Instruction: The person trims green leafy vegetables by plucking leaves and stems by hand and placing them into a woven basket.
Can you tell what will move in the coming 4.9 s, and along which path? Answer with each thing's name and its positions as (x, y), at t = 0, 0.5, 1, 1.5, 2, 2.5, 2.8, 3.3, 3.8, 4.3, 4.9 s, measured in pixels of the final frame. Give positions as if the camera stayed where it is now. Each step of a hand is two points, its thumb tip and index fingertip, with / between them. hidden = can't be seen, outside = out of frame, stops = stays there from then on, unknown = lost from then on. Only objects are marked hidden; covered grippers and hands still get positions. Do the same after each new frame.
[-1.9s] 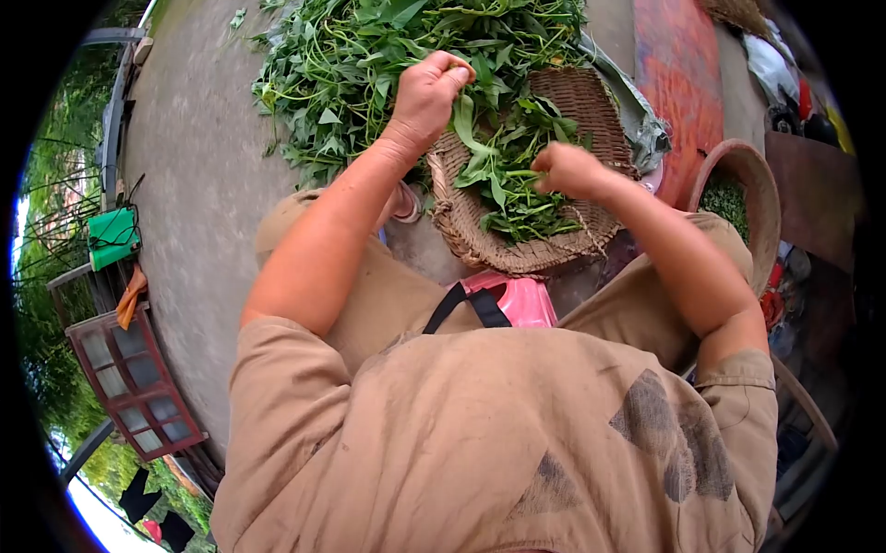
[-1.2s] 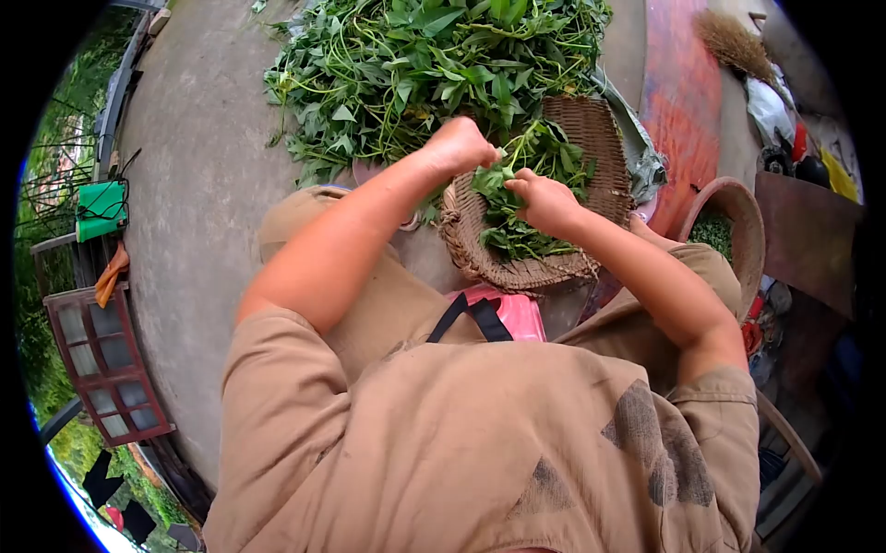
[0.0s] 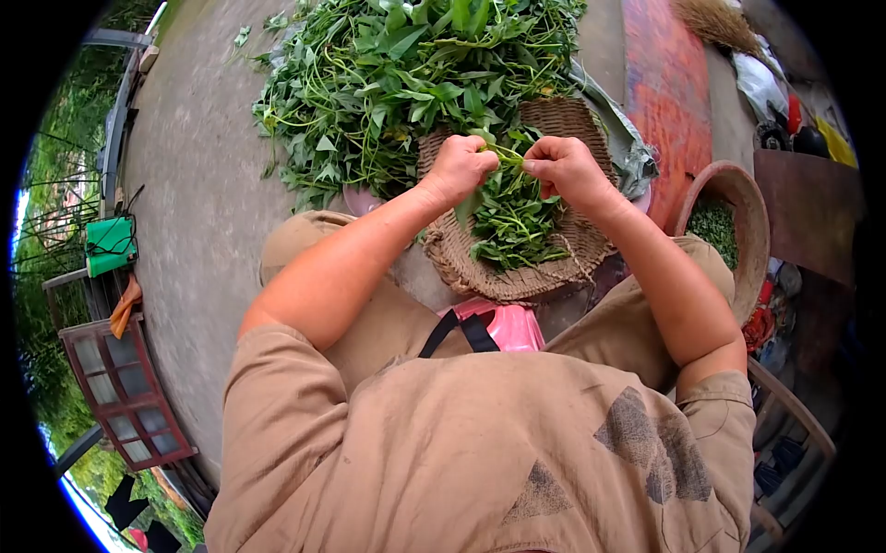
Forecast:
bunch of plucked green leaves: (468, 191) (459, 192) (451, 214) (455, 212) (465, 201) (457, 151) (472, 177) (469, 195) (438, 152) (404, 156) (427, 162)
leafy green sprig: (507, 158) (514, 165) (505, 178) (506, 177) (503, 166) (514, 153) (510, 149) (500, 153) (510, 181) hidden hidden
left hand: (494, 162)/(489, 168) (501, 168)/(501, 165) (492, 168)/(491, 177) (499, 177)/(506, 185) (484, 160)/(482, 168) (467, 130)/(469, 138) (495, 151)/(490, 152) (491, 152)/(491, 156) (431, 97)/(440, 104) (398, 89)/(406, 98) (443, 112)/(456, 107)
right hand: (524, 163)/(528, 167) (536, 164)/(540, 172) (528, 165)/(534, 173) (537, 158)/(541, 152) (516, 173)/(524, 179) (545, 151)/(548, 165) (526, 156)/(530, 170) (513, 159)/(516, 169) (542, 195)/(533, 182) (638, 275)/(650, 245) (538, 164)/(532, 161)

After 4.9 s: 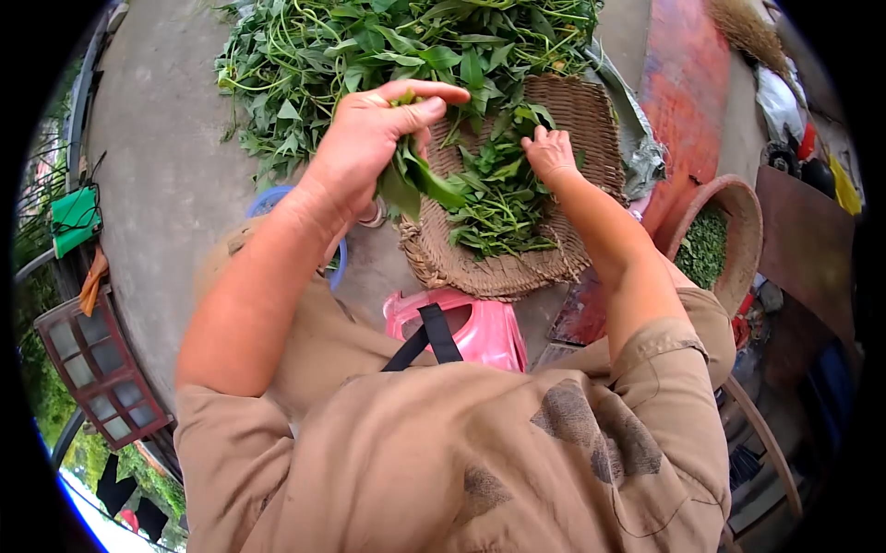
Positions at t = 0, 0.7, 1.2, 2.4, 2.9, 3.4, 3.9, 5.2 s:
bunch of plucked green leaves: (411, 173) (435, 161) (472, 181) (465, 168) (437, 131) (464, 174) (435, 140) (391, 163)
leafy green sprig: (518, 135) (527, 139) (542, 176) (523, 158) (521, 144) (527, 175) (498, 218) hidden
left hand: (441, 105)/(458, 96) (473, 154)/(473, 137) (513, 168)/(512, 154) (496, 155)/(506, 137) (442, 79)/(446, 90) (513, 183)/(522, 163) (436, 78)/(446, 87) (427, 124)/(427, 120)
right hand: (537, 149)/(531, 143) (586, 153)/(588, 135) (577, 175)/(578, 165) (552, 157)/(563, 180) (565, 154)/(576, 180) (543, 171)/(556, 197) (506, 237)/(512, 234) (472, 165)/(477, 169)

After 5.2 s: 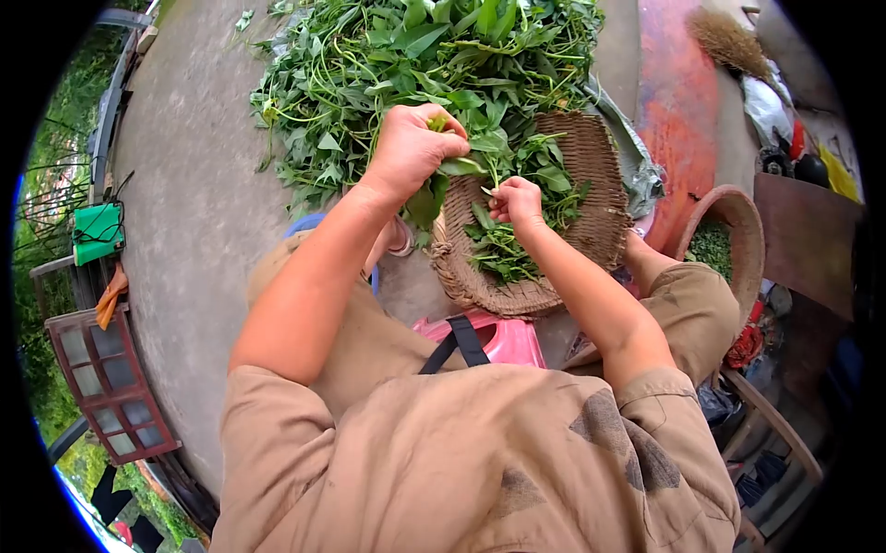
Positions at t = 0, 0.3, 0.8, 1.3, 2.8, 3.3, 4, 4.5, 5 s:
bunch of plucked green leaves: (438, 174) (452, 181) (466, 168) (507, 175) (517, 201) (517, 219) (503, 195) (508, 216) (478, 161)
leafy green sprig: (501, 169) (523, 175) (562, 143) (552, 159) (563, 164) (560, 170) (558, 150) (558, 164) (557, 158)
left hand: (466, 144)/(465, 141) (470, 167)/(473, 152) (488, 141)/(478, 137) (516, 145)/(517, 137) (536, 169)/(534, 163) (541, 182)/(537, 183) (519, 150)/(524, 152) (539, 179)/(540, 183) (463, 113)/(469, 119)
right hand: (494, 190)/(498, 193) (565, 184)/(572, 181) (628, 161)/(630, 158) (609, 161)/(612, 152) (596, 162)/(601, 163) (592, 166)/(596, 160) (598, 157)/(600, 156) (587, 164)/(590, 157) (589, 170)/(590, 162)

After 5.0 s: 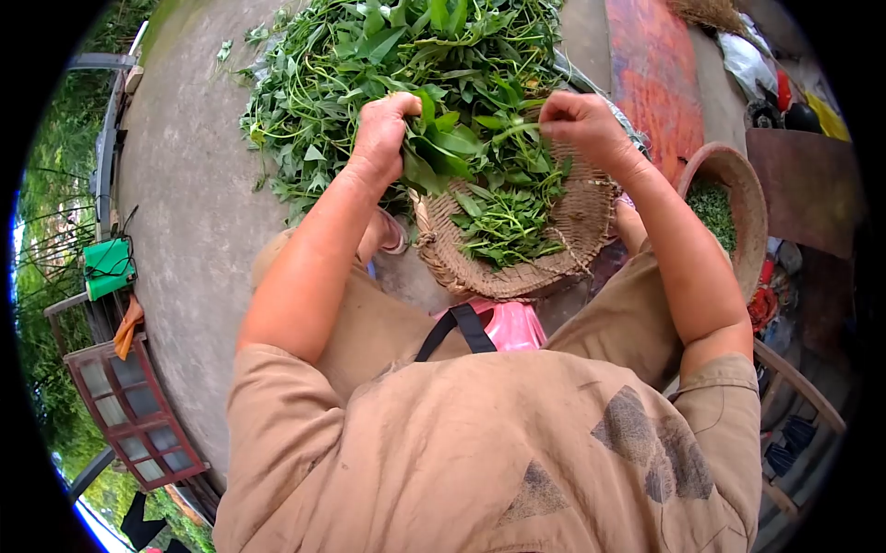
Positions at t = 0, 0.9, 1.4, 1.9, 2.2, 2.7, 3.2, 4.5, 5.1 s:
bunch of plucked green leaves: (435, 145) (407, 141) (415, 155) (424, 146) (427, 150) (441, 182) (437, 131) (450, 192) (452, 176)
leafy green sprig: hidden (516, 133) (512, 127) (498, 142) (512, 139) (512, 119) (520, 103) (492, 138) (479, 139)
left hand: (413, 104)/(420, 108) (394, 121)/(405, 109) (413, 123)/(421, 119) (429, 113)/(434, 110) (441, 119)/(444, 116) (486, 162)/(499, 146) (448, 106)/(450, 102) (490, 158)/(490, 161) (472, 141)/(458, 144)
right hand: (546, 136)/(545, 128) (526, 177)/(522, 163) (552, 137)/(545, 125) (545, 118)/(535, 105) (566, 87)/(554, 82) (581, 85)/(567, 77) (601, 83)/(589, 75) (513, 146)/(513, 139) (499, 153)/(501, 148)

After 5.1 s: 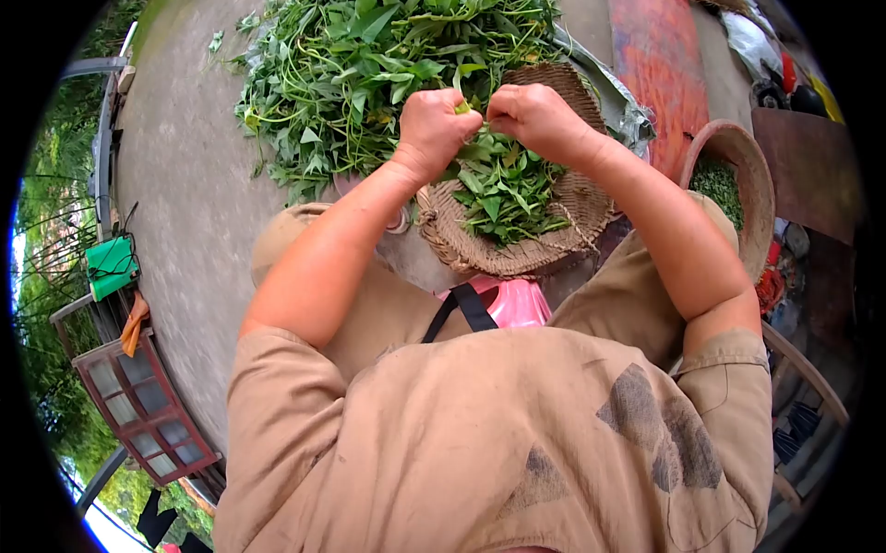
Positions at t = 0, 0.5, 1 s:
bunch of plucked green leaves: (450, 149) (415, 150) (416, 178)
leafy green sprig: (476, 111) (526, 190) hidden
left hand: (470, 113)/(455, 117) (421, 97)/(423, 106) (446, 151)/(441, 145)
right hand: (498, 125)/(500, 120) (542, 196)/(531, 193) (521, 209)/(500, 184)

